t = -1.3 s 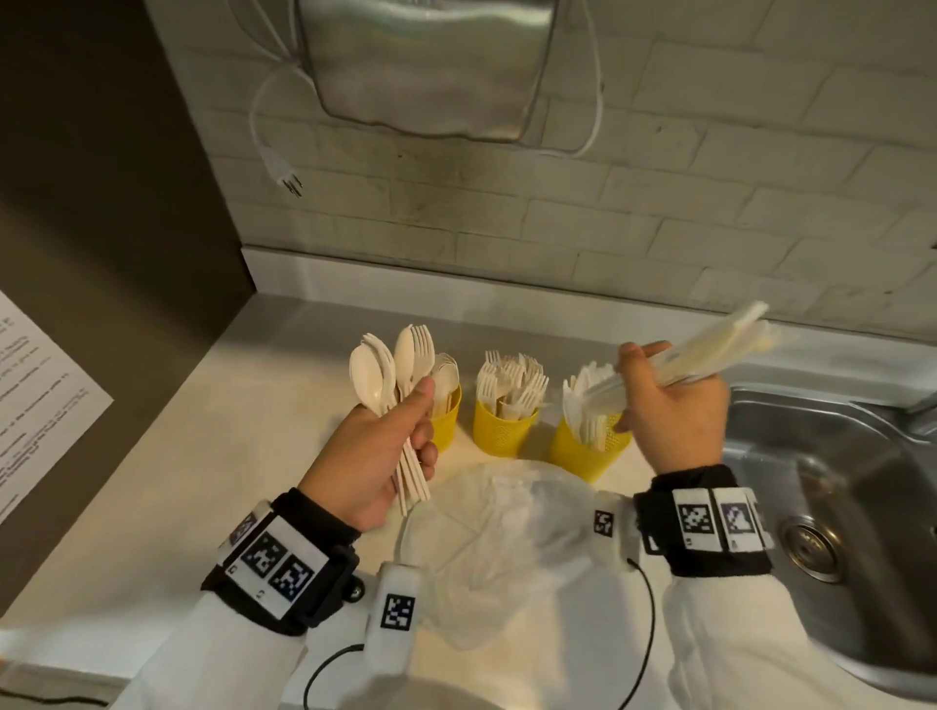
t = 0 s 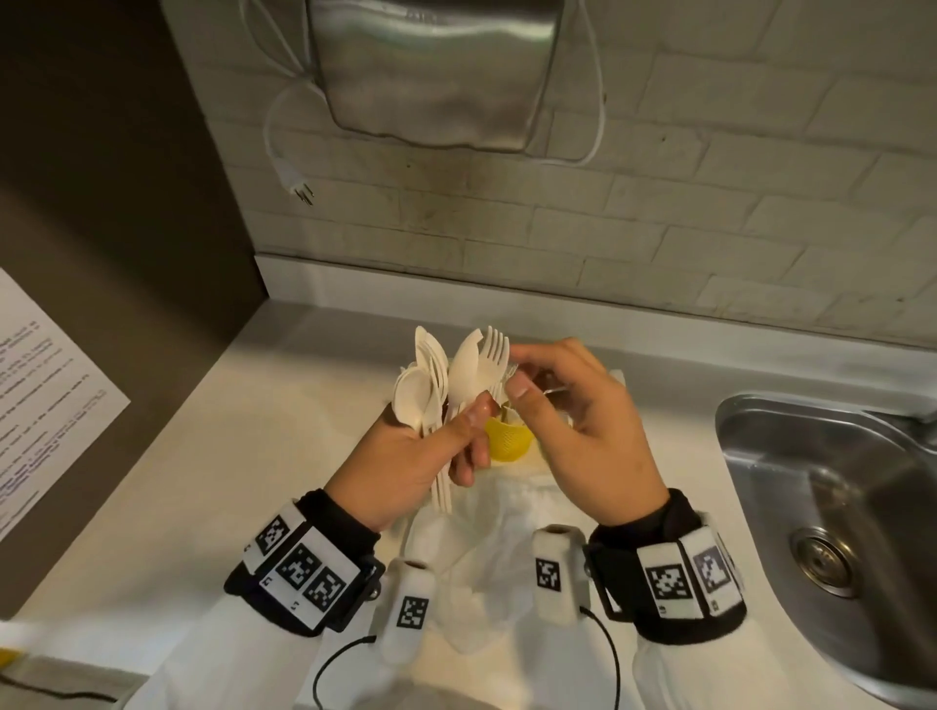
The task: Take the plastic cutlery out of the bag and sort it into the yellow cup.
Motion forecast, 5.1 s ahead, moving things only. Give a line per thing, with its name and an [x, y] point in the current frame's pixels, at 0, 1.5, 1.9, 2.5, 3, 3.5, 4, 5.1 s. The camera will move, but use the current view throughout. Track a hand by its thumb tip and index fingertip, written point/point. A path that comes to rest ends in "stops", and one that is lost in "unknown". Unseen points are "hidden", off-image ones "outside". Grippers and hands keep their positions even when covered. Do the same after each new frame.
bunch of white plastic spoons: [438, 405] [409, 407] [415, 408] [422, 410] [431, 407] [436, 404] [448, 402] [456, 398]
bunch of white plastic forks: hidden [499, 377] [507, 359] [647, 288] [565, 343] [644, 331] [720, 298] [558, 339]
left hand: [483, 400]/[490, 427] [448, 383]/[465, 426] [446, 386]/[480, 407] [459, 403]/[467, 434] [478, 412]/[472, 432] [483, 413]/[477, 412] [482, 407]/[482, 384] [473, 401]/[477, 385]
right hand: [519, 379]/[504, 352] [493, 354]/[490, 336] [501, 334]/[491, 345] [600, 271]/[597, 274] [516, 329]/[518, 342] [666, 302]/[657, 293] [650, 260]/[680, 255] [520, 332]/[523, 349]

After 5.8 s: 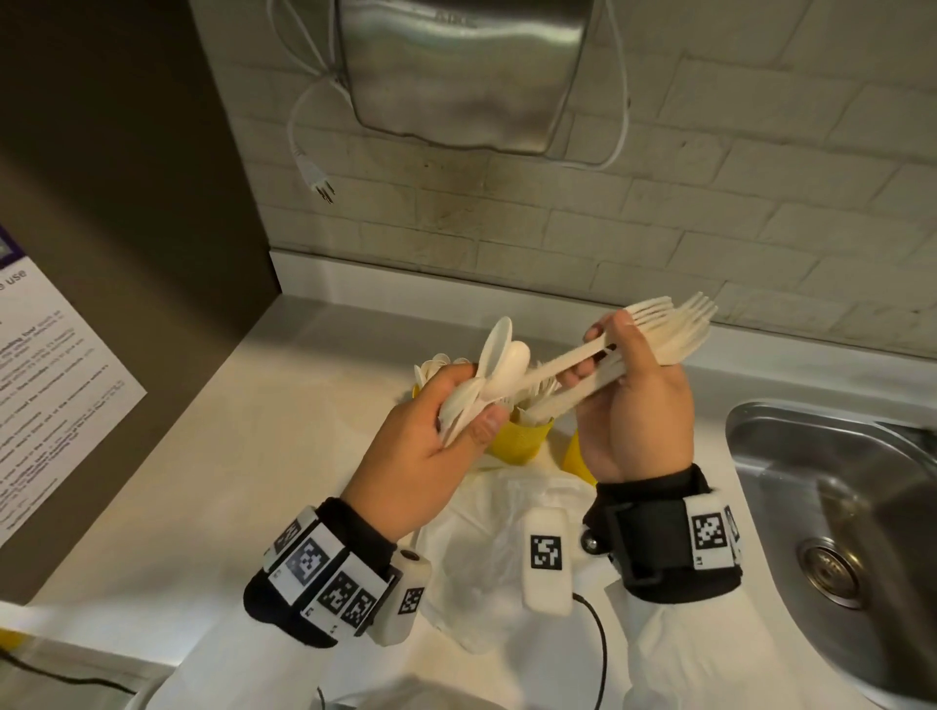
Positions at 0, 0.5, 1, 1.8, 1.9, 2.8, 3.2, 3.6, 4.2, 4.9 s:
bunch of white plastic spoons: [474, 395] [450, 403] [429, 405] [425, 389] [423, 389] [418, 384] [410, 382] [414, 383] stops
bunch of white plastic forks: [630, 351] [645, 338] [551, 378] [569, 377] [560, 375] [564, 374] [580, 372] [556, 377] [528, 382] [518, 377]
left hand: [497, 410]/[497, 380] [476, 380]/[494, 407] [455, 377]/[463, 420] [451, 361]/[468, 403] [449, 364]/[465, 403] [443, 362]/[458, 401] [436, 359]/[452, 398] [439, 362]/[454, 400] [449, 365]/[462, 401] [444, 370]/[449, 422]
right hand: [613, 319]/[604, 332] [594, 306]/[602, 290] [501, 348]/[492, 378] [535, 358]/[535, 402] [528, 357]/[532, 400] [530, 352]/[534, 399] [542, 347]/[536, 381] [522, 360]/[532, 402] [494, 388]/[520, 379] [490, 384]/[525, 360]

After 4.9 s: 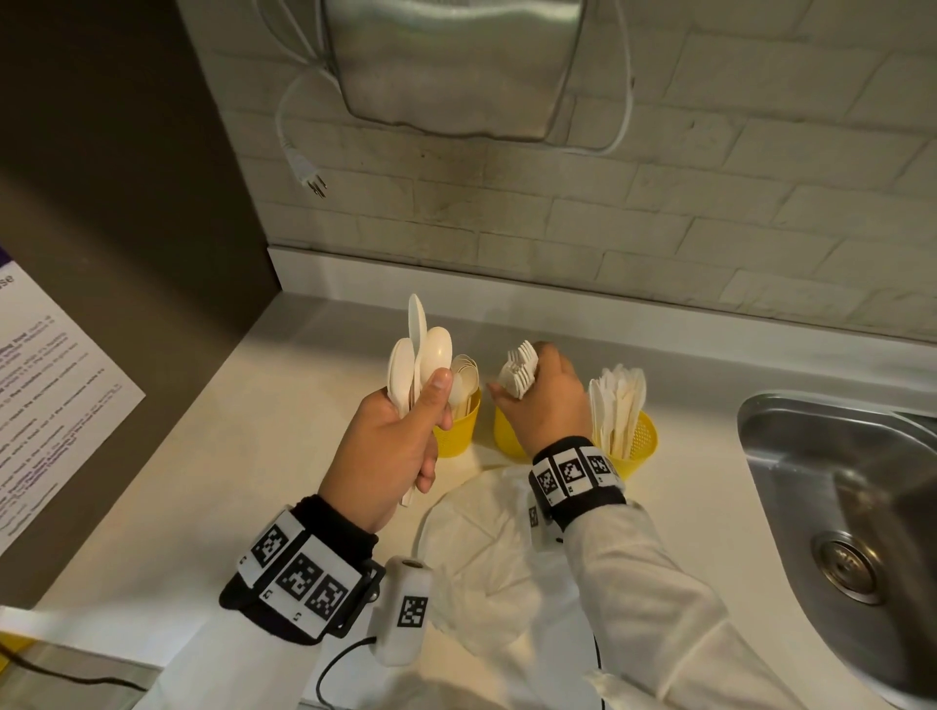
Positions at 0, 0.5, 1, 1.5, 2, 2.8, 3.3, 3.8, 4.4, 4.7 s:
bunch of white plastic spoons: [416, 386] [422, 387] [429, 385] [429, 385] [432, 383] [446, 403] [449, 402] [460, 415] [465, 411] [482, 380]
left hand: [440, 371]/[446, 424] [447, 372]/[452, 429] [454, 373]/[459, 433] [453, 376]/[457, 436] [458, 375]/[448, 437] [466, 389]/[495, 420] [479, 397]/[483, 443] [468, 385]/[499, 432] [483, 361]/[491, 438] [476, 360]/[499, 408]
right hand: [491, 382]/[527, 356] [496, 385]/[521, 357] [486, 364]/[510, 315] [485, 410]/[511, 351] [494, 421]/[512, 344] [492, 352]/[480, 302] [480, 333]/[453, 343] [500, 349]/[485, 333] [487, 354]/[471, 352] [495, 332]/[488, 324]

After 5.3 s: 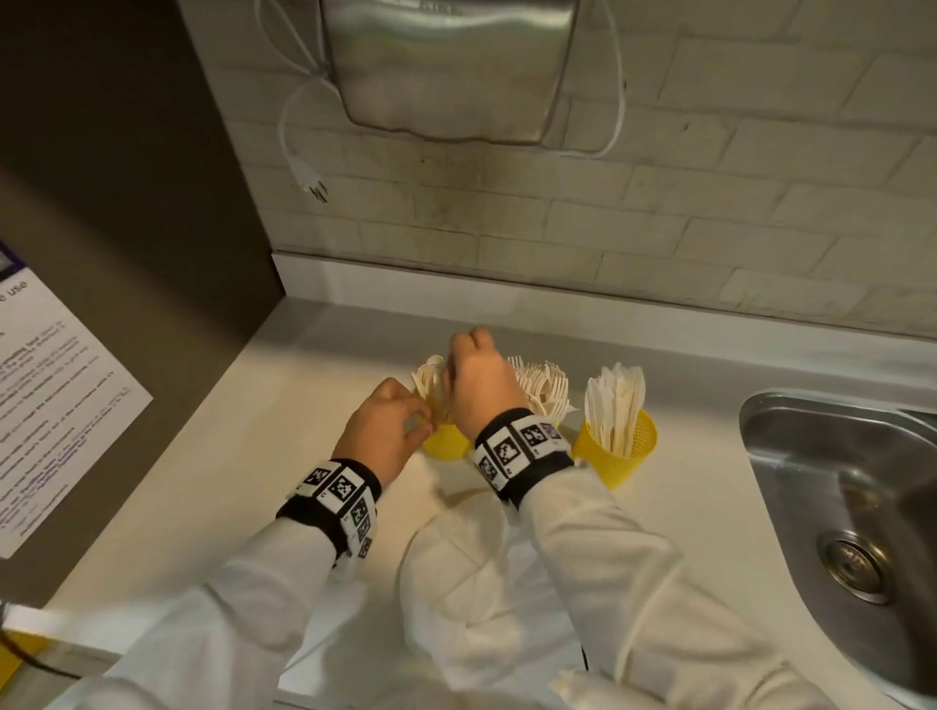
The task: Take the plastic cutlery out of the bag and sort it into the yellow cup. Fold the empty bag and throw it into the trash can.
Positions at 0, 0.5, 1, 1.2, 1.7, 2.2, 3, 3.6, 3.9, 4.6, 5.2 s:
white cloth-like bag: [477, 589] [477, 589] [477, 589] [477, 589] [490, 600] [486, 603] [603, 560] [773, 591] [936, 595] [913, 554] [832, 575]
left hand: [431, 427]/[430, 421] [407, 415]/[414, 402] [497, 467]/[482, 455] [508, 554]/[502, 494] [474, 512]/[476, 504] [461, 487]/[468, 482] [475, 474]/[474, 430] [594, 482]/[561, 450] [681, 533]/[722, 496] [665, 472]/[659, 425] [684, 483]/[678, 463]
right hand: [454, 368]/[454, 359] [403, 385]/[432, 351] [533, 437]/[556, 442] [540, 431]/[548, 445] [555, 400]/[557, 416] [495, 395]/[519, 351] [608, 473]/[615, 460] [630, 543]/[647, 448] [709, 534]/[661, 452] [693, 522]/[668, 451] [672, 500]/[669, 500]

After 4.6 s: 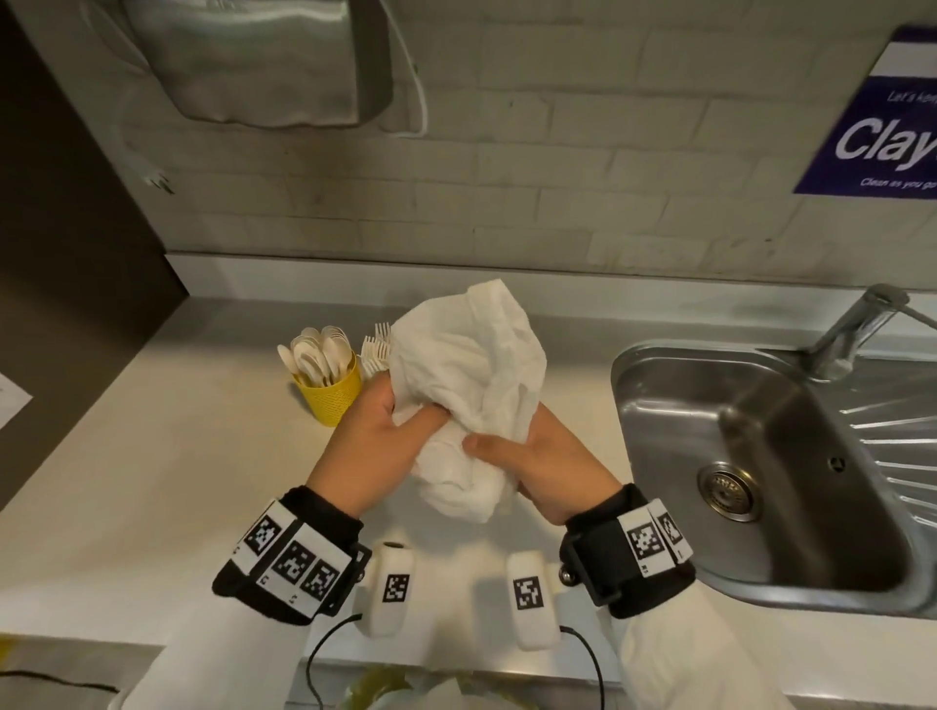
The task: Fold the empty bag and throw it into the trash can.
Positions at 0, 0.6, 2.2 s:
white cloth-like bag: [466, 395] [459, 434] [443, 413]
left hand: [446, 397]/[443, 359] [462, 405]/[476, 393] [430, 401]/[444, 384]
right hand: [465, 435]/[462, 383] [481, 428]/[471, 426] [467, 415]/[449, 388]

